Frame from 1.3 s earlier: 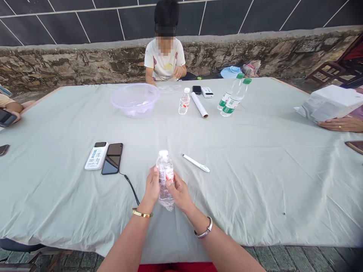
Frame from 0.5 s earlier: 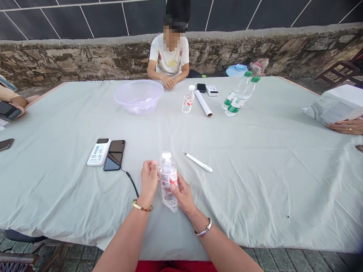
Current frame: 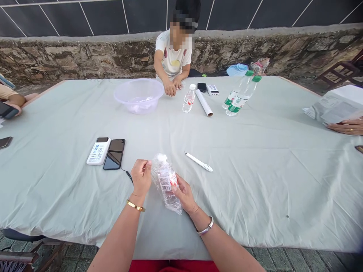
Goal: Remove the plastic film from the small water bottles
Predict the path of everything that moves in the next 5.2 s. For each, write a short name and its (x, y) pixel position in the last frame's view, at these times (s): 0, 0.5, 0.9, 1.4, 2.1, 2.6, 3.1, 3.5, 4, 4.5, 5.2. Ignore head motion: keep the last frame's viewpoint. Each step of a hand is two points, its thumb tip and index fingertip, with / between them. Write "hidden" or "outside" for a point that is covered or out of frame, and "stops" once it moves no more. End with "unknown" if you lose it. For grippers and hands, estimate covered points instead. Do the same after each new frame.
small water bottle with red label: (168, 184) (176, 176) (177, 173) (180, 173) (166, 181) (167, 174) (164, 172) (162, 173) (177, 167) (183, 167) (200, 178)
clear plastic film: (164, 183) (170, 176) (170, 173) (173, 171) (160, 180) (153, 187) (149, 186) (152, 175) (155, 168) (156, 169) (147, 176)
left hand: (151, 159)/(150, 166) (168, 178)/(166, 188) (157, 173)/(161, 185) (161, 189)/(159, 192) (154, 170)/(155, 176) (138, 167)/(136, 174) (134, 170)/(135, 177) (150, 158)/(145, 156) (133, 144)/(134, 149) (146, 163)/(141, 168) (121, 177)/(121, 179)
right hand: (173, 186)/(167, 174) (180, 175)/(173, 171) (182, 173)/(176, 165) (190, 169)/(177, 166) (167, 179)/(168, 169) (178, 175)/(179, 164) (163, 177)/(165, 161) (162, 180)/(164, 163) (179, 169)/(181, 159) (180, 170)/(189, 156) (195, 174)/(196, 170)

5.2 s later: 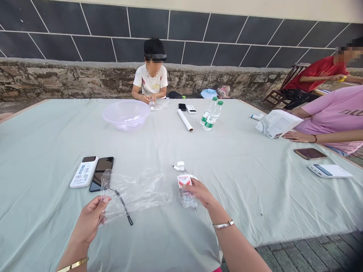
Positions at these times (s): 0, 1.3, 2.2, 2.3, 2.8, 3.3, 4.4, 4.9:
small water bottle with red label: (185, 187) (170, 152) (170, 152) (170, 152) (170, 152) (170, 152) (170, 152) (171, 136)
clear plastic film: (136, 193) (130, 201) (133, 193) (139, 199) (142, 192) (148, 184) (140, 184) (145, 185)
left hand: (109, 196)/(108, 199) (118, 210)/(118, 207) (128, 184)/(129, 181) (138, 189)/(138, 190) (138, 186)/(139, 191) (147, 187)/(150, 190) (141, 181)/(138, 177) (144, 181)/(144, 179)
right hand: (181, 184)/(182, 181) (147, 197)/(145, 198) (150, 217)/(150, 215) (152, 213)/(148, 213) (144, 210)/(139, 197) (148, 201)/(143, 195) (168, 169)/(172, 161) (167, 144)/(171, 142)

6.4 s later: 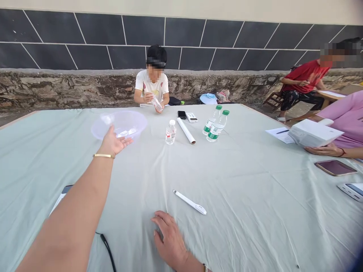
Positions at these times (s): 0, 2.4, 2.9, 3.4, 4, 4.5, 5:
small water bottle with red label: (157, 104) (146, 127) (138, 156) hidden hidden hidden outside
clear plastic film: (157, 104) (146, 127) (138, 156) hidden hidden hidden outside
white pen-shaped cutter: (190, 202) (190, 202) (190, 202) (190, 202) (190, 202) (190, 202) (174, 199)
right hand: (160, 233)/(150, 221) (148, 136)/(158, 132) (146, 165)/(153, 160) (142, 270)/(148, 246) outside (167, 270)/outside (176, 205)/(174, 201)

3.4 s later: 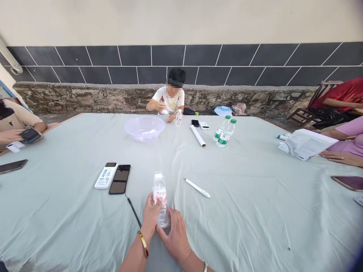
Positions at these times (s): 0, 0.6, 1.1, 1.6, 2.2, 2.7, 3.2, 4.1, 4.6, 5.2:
small water bottle with red label: (160, 198) (161, 203) (159, 197) (162, 196) (159, 196) (165, 199) (168, 198) (171, 199) (173, 200) (177, 202)
clear plastic film: (160, 199) (172, 207) (167, 204) (169, 199) (166, 200) (175, 203) (178, 204) (177, 202) (182, 195) (180, 192)
white pen-shaped cutter: (197, 188) (197, 188) (197, 188) (186, 185) (183, 221) (192, 184) (196, 184) stops
left hand: (161, 196)/(160, 193) (151, 195)/(159, 197) (150, 193)/(153, 192) (157, 190)/(154, 187) (152, 188)/(152, 188) (156, 192)/(156, 188) (162, 193)/(165, 198) (159, 192)/(157, 204) (163, 193)/(162, 207) (141, 189)/(141, 203)
right hand: (160, 222)/(165, 208) (171, 230)/(169, 232) (178, 222)/(176, 224) (186, 187)/(185, 186) (189, 222)/(182, 220) (191, 188)/(189, 182) (164, 199)/(169, 186) unknown

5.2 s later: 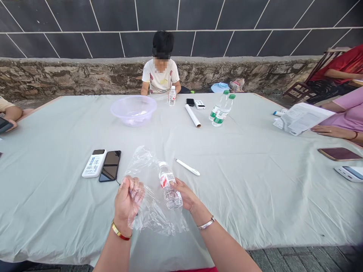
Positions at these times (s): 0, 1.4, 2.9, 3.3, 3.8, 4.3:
small water bottle with red label: (170, 187) (178, 154) stops
clear plastic film: (152, 195) (146, 192) (158, 199) (156, 188) (162, 196) (156, 186)
left hand: (128, 176)/(130, 191) (128, 182)/(128, 195) (148, 196)/(149, 203) (140, 179)/(140, 185) (157, 184)/(154, 198) (149, 180)/(156, 185)
right hand: (171, 182)/(167, 180) (168, 158)/(179, 149) (182, 189)/(176, 191) (173, 188)/(170, 188) (162, 196)/(159, 186) (155, 192)/(153, 180)

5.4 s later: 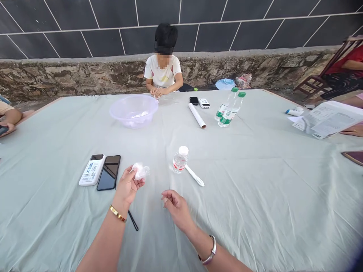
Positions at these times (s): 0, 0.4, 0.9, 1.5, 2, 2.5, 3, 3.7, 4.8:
small water bottle with red label: (180, 160) (180, 160) (179, 158) (180, 160) (178, 128) (181, 121) (184, 115) stops
left hand: (139, 168)/(136, 167) (143, 167)/(141, 167) (143, 171)/(143, 171) unknown
right hand: (163, 199)/(161, 196) (177, 189)/(176, 186) (172, 166)/(180, 159) (173, 168)/(180, 167) (173, 137)/(180, 134) unknown

